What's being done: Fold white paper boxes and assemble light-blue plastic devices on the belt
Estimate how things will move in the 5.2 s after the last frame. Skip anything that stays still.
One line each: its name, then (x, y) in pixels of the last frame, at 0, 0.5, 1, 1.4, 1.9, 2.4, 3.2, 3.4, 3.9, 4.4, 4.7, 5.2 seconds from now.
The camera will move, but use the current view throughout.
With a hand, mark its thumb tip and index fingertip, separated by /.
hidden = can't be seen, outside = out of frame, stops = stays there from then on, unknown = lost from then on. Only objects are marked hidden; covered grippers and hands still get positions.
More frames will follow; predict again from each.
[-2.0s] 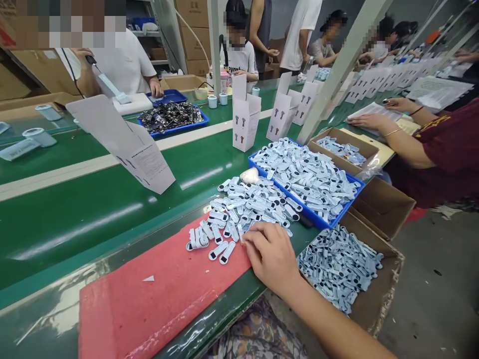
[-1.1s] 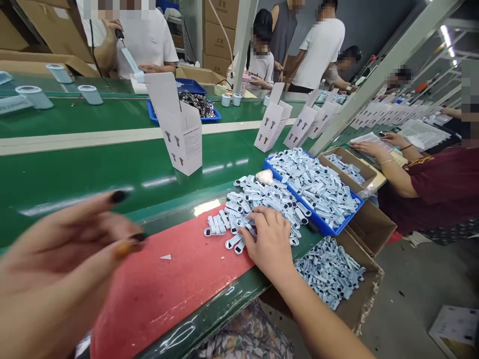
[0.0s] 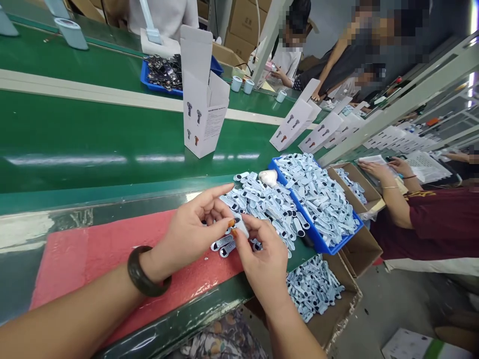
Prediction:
light-blue plastic panel with black button: (239, 225) (240, 228) (287, 221) (270, 219) hidden hidden hidden hidden hidden hidden hidden hidden
left hand: (233, 219)/(234, 187) (232, 221)/(236, 192) (215, 195)/(205, 162) (209, 190)/(205, 180) (204, 185)/(202, 181) (207, 183)/(204, 172) (209, 186)/(206, 173) (211, 185)/(206, 173) (206, 184)/(202, 169) (209, 184)/(204, 169) stops
right hand: (241, 230)/(241, 218) (240, 234)/(241, 222) (284, 226)/(286, 216) (270, 223)/(271, 212) (248, 231)/(242, 226) (221, 238)/(214, 232) (250, 220)/(243, 210) (240, 233)/(230, 226) (263, 224)/(263, 210) (257, 232)/(250, 220) (251, 207)/(251, 199) (248, 201)/(248, 205)

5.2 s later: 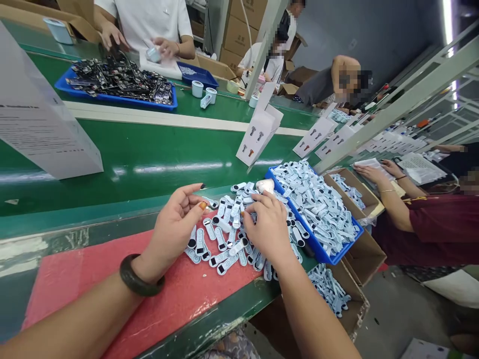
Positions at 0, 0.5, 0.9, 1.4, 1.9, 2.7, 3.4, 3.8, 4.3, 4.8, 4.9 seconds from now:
right hand: (246, 213)/(246, 217) (243, 210)/(245, 211) (258, 208)/(255, 212) (280, 212)/(276, 211) (287, 256)/(287, 246) (282, 238)/(276, 229) (261, 263)/(259, 256) (282, 248)/(277, 240) (286, 255)/(285, 250) (282, 262)/(277, 249) (284, 259)/(281, 246)

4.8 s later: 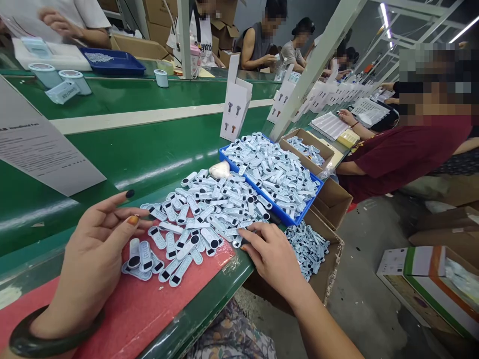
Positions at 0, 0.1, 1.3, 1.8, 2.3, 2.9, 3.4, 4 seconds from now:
left hand: (141, 216)/(131, 194) (143, 215)/(132, 194) (141, 214)/(129, 195) (140, 213)/(129, 195) (137, 213)/(127, 196) (136, 213)/(126, 196) (131, 234)/(119, 200) (119, 216)/(114, 194)
right hand: (247, 245)/(240, 234) (248, 241)/(242, 230) (247, 206)/(232, 194) (255, 212)/(241, 209) (241, 198)/(220, 188) (250, 203)/(236, 199) (262, 167)/(255, 158) (244, 188)/(235, 189)

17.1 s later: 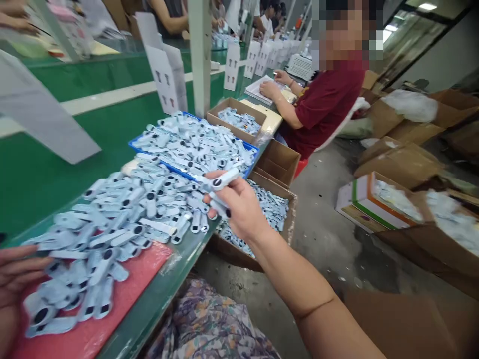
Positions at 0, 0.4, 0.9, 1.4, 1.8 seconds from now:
small bunch of light-blue plastic panels: (221, 187) (146, 186) hidden hidden hidden
right hand: (219, 189)/(212, 179) (149, 191)/(122, 184) (253, 211)/(253, 213) (237, 220)/(240, 220) (254, 234)/(254, 224)

